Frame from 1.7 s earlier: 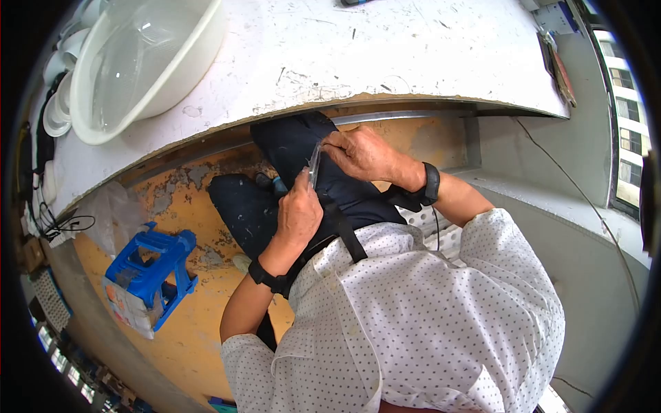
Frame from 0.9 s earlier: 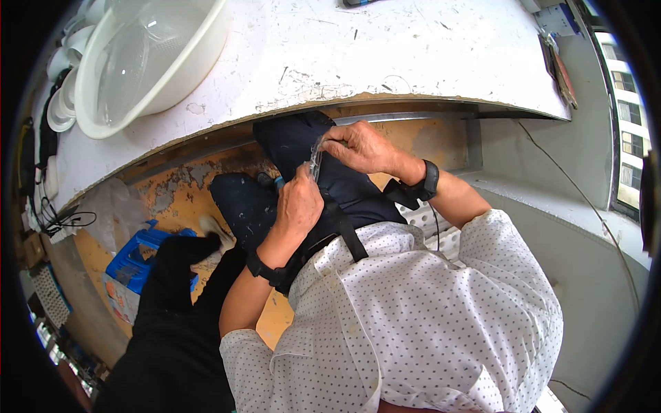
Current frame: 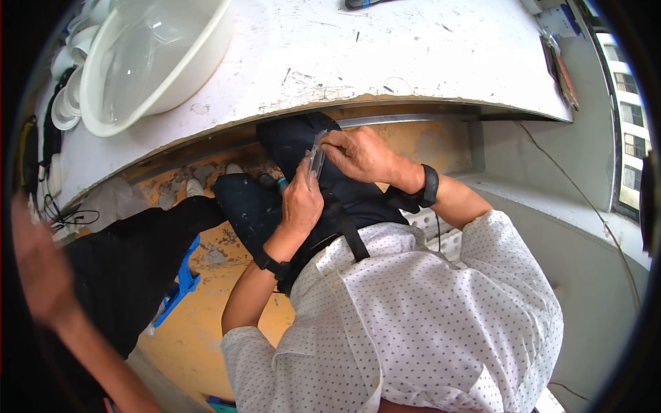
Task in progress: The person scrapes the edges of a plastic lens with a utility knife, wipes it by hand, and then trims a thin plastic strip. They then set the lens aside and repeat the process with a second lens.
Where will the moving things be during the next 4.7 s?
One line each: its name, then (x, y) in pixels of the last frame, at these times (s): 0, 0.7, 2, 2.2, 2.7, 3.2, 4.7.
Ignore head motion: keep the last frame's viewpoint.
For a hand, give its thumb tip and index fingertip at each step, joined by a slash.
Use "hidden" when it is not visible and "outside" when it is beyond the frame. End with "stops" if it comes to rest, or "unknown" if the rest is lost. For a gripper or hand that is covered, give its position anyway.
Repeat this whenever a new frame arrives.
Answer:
right hand: (327, 151)/(324, 147) (329, 172)/(325, 166) (327, 151)/(327, 148) (328, 145)/(324, 143) (330, 178)/(333, 175) (325, 139)/(324, 138) (327, 158)/(324, 152)

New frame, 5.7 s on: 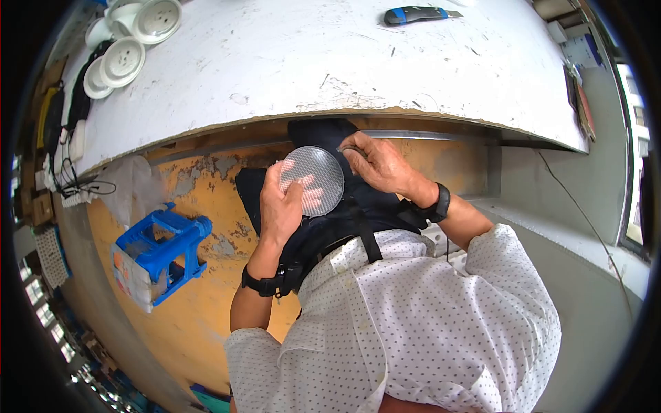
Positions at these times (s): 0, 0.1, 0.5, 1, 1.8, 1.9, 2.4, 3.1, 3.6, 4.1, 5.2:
clear round plastic lens: (312, 181) (306, 186) (303, 188) (300, 191) (310, 202) (310, 202) (252, 175) (243, 200) (243, 216) (223, 220) (239, 222)
small yellow utility knife: (340, 150) (331, 157) (323, 159) (315, 163) (312, 170) (312, 170) (266, 154) (244, 174) (235, 187) (226, 189) (231, 196)
left hand: (298, 179)/(293, 161) (292, 185)/(284, 164) (291, 191)/(279, 170) (287, 194)/(279, 173) (293, 201)/(291, 183) (294, 203)/(292, 184) (262, 186)/(257, 174) (253, 213)/(245, 199) (256, 230)/(254, 216) (233, 230)/(221, 222) (252, 231)/(250, 219)
right hand: (348, 155)/(344, 152) (339, 159)/(337, 156) (327, 166)/(325, 163) (320, 169)/(316, 164) (319, 174)/(315, 168) (319, 177)/(314, 171) (268, 158)/(265, 157) (247, 175)/(245, 173) (240, 189)/(237, 187) (228, 194)/(226, 193) (236, 197)/(231, 192)

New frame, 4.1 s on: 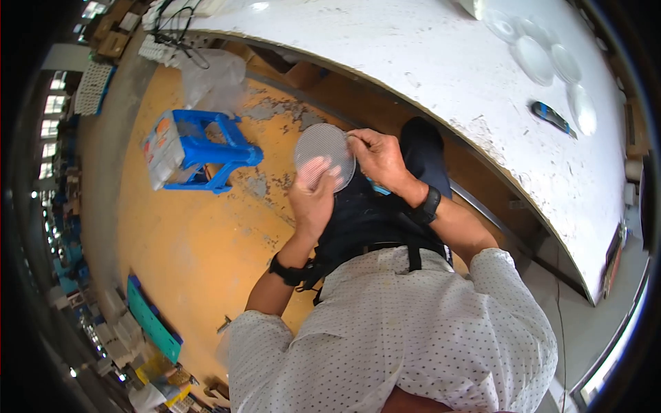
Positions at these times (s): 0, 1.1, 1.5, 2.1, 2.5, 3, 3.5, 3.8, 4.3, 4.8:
clear round plastic lens: (324, 158) (337, 170) (337, 173) (340, 158) (351, 165) (340, 155) (347, 161) (344, 163) (347, 142) (355, 152)
small yellow utility knife: (349, 135) (349, 144) (352, 147) (359, 139) (364, 138) (372, 126) (364, 136) (363, 141) (366, 135) (369, 131)
left hand: (327, 172)/(320, 158) (344, 184)/(347, 174) (341, 188)/(348, 183) (347, 170)/(344, 155) (355, 180)/(360, 167) (347, 172)/(347, 161) (350, 176)/(350, 160) (345, 176)/(347, 164) (353, 156)/(348, 142) (356, 167)/(354, 155)
right hand: (349, 141)/(344, 138) (355, 148)/(351, 141) (355, 153)/(352, 147) (362, 140)/(360, 137) (369, 143)/(367, 137) (374, 132)/(370, 129) (370, 145)/(364, 137) (367, 147)/(363, 141) (367, 139)/(358, 140) (372, 138)/(369, 134)

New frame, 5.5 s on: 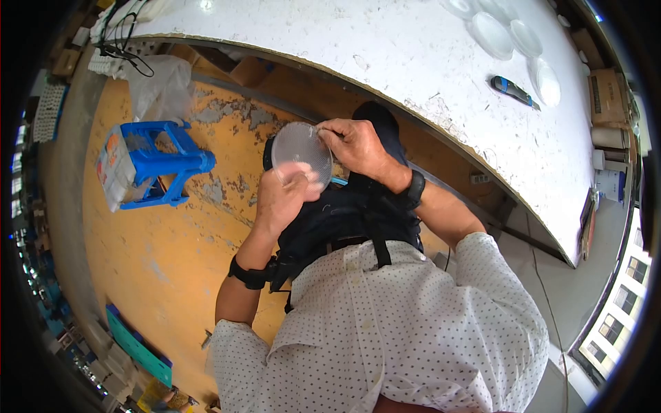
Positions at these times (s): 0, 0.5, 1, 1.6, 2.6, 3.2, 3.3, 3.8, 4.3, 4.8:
clear round plastic lens: (302, 158) (300, 145) (308, 163) (304, 155) (308, 152) (317, 177) (320, 184) (325, 146) (329, 152) (345, 147)
small yellow utility knife: (317, 128) (318, 125) (317, 130) (322, 128) (326, 125) (320, 143) (323, 138) (340, 104) (334, 115) (307, 158)
left hand: (304, 176)/(308, 166) (308, 161)/(308, 149) (315, 180)/(317, 169) (306, 162)/(304, 150) (306, 165)/(304, 148) (313, 184)/(320, 178) (315, 189)/(323, 183) (321, 162)/(320, 151) (340, 166)/(342, 157) (337, 170)/(336, 167)
right hand: (322, 133)/(318, 129) (322, 128)/(319, 128) (323, 134)/(320, 128) (325, 131)/(323, 130) (327, 133)/(326, 129) (325, 144)/(324, 140) (324, 148)/(323, 144) (348, 118)/(340, 102) (340, 127)/(335, 112) (325, 171)/(306, 153)

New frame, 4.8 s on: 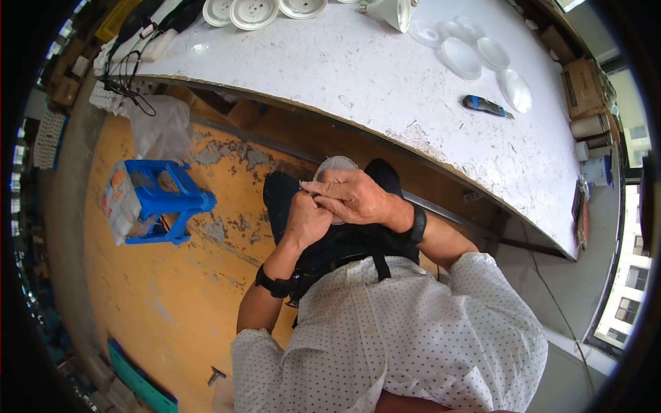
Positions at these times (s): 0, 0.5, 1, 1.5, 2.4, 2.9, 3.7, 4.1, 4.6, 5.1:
clear round plastic lens: (337, 178) (326, 183) (322, 179) (313, 192) (310, 168) (307, 179) (327, 175) (333, 172) (328, 181) (335, 202)
small yellow utility knife: (306, 186) (329, 156) (348, 141) (338, 166) (331, 197) (366, 119) (405, 103) stops
left hand: (332, 198)/(331, 196) (324, 192)/(322, 186) (316, 188)/(316, 177) (302, 190)/(308, 185) (303, 178)/(303, 167) (292, 180)/(304, 173) (317, 180)/(329, 174) (316, 194)/(315, 192) (325, 202)/(326, 201) (326, 205)/(330, 203)
right hand: (321, 198)/(304, 183) (337, 171)/(329, 156) (353, 147)/(346, 140) (344, 171)/(343, 166) (333, 204)/(335, 198) (367, 131)/(360, 125) (320, 216)/(339, 124) (325, 217)/(337, 121) (321, 226)/(326, 134) (333, 227)/(327, 170)

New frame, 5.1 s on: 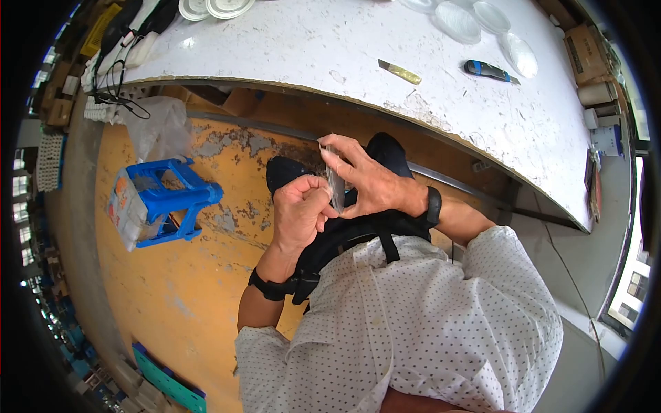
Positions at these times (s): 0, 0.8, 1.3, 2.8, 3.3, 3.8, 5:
clear round plastic lens: (335, 184) (344, 172) (348, 171) (358, 165) (351, 179) (352, 196) (352, 172)
left hand: (325, 188)/(329, 186) (341, 192)/(337, 191) (342, 190)/(344, 194) (358, 195)/(354, 191) (345, 195)/(348, 198) (333, 186)/(339, 193) (343, 193)/(343, 188)
right hand: (336, 210)/(321, 152) (351, 203)/(340, 157) (340, 209)/(347, 134) (351, 206)/(362, 127) (349, 213)/(350, 138) (362, 214)/(338, 196) (345, 207)/(354, 130)

